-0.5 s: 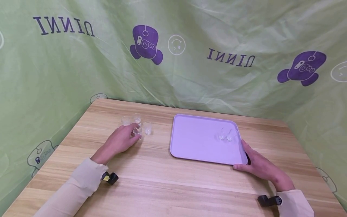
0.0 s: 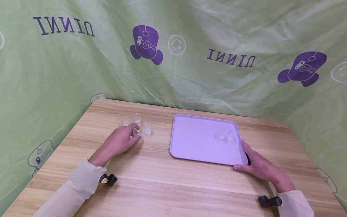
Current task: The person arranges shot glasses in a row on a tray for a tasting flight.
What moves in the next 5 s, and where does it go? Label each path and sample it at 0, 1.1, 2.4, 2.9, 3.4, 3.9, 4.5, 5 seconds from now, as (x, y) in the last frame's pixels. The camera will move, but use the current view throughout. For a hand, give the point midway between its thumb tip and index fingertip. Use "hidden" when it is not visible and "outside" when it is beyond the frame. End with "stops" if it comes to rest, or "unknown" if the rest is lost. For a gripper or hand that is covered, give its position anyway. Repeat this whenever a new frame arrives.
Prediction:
clear shot glass: (138, 133) (156, 136) (191, 134) (200, 134) (208, 133) (210, 134) (214, 132) (214, 132)
left hand: (139, 133) (158, 137) (194, 135) (202, 135) (210, 134) (212, 134) (216, 131) (217, 131)

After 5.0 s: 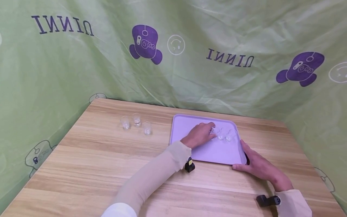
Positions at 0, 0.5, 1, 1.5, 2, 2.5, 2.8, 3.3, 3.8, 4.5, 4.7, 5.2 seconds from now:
left hand: (216, 131) (216, 133) (217, 134) (215, 132) (210, 130) (204, 129) (196, 127) (177, 125) (161, 124) (153, 125) (151, 124) (150, 124)

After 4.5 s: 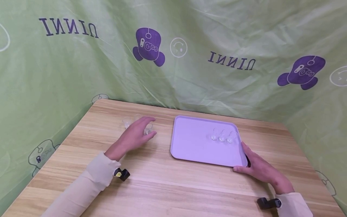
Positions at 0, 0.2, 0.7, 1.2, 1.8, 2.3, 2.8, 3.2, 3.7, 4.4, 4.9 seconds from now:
clear shot glass: (149, 129) (149, 129) (149, 129) (149, 128) (149, 128) (150, 128) (153, 127) (159, 128) (165, 128) (179, 131) (188, 131)
left hand: (155, 126) (153, 125) (152, 125) (150, 126) (150, 128) (151, 128) (155, 128) (161, 129) (168, 129) (180, 132) (190, 132)

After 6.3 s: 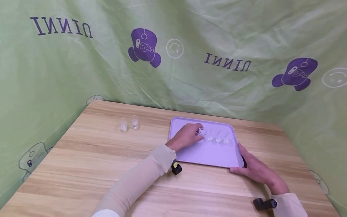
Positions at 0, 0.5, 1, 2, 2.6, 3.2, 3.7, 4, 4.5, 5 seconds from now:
left hand: (204, 134) (206, 133) (206, 133) (203, 137) (204, 135) (203, 132) (193, 129) (185, 125) (171, 124) (154, 119)

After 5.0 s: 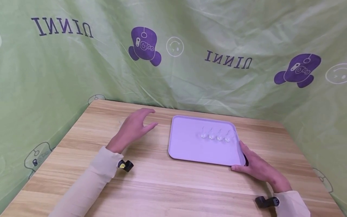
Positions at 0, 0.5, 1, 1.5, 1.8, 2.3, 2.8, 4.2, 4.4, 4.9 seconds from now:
clear shot glass: (124, 124) (124, 124) (124, 124) (124, 124) (124, 124) (124, 123) (124, 123) (138, 123) (148, 126) (167, 126)
left hand: (155, 117) (140, 117) (128, 119) (120, 121) (121, 122) (124, 120) (124, 121) (142, 123) (150, 125) (171, 127)

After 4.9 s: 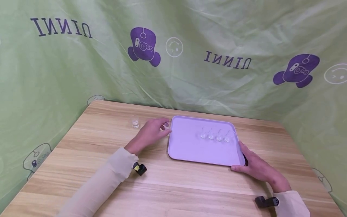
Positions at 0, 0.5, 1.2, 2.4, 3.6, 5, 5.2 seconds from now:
clear shot glass: (166, 127) (178, 129) (190, 131) (195, 130) stops
left hand: (171, 127) (182, 130) (193, 130) (199, 129) (196, 128) (159, 118) (154, 117)

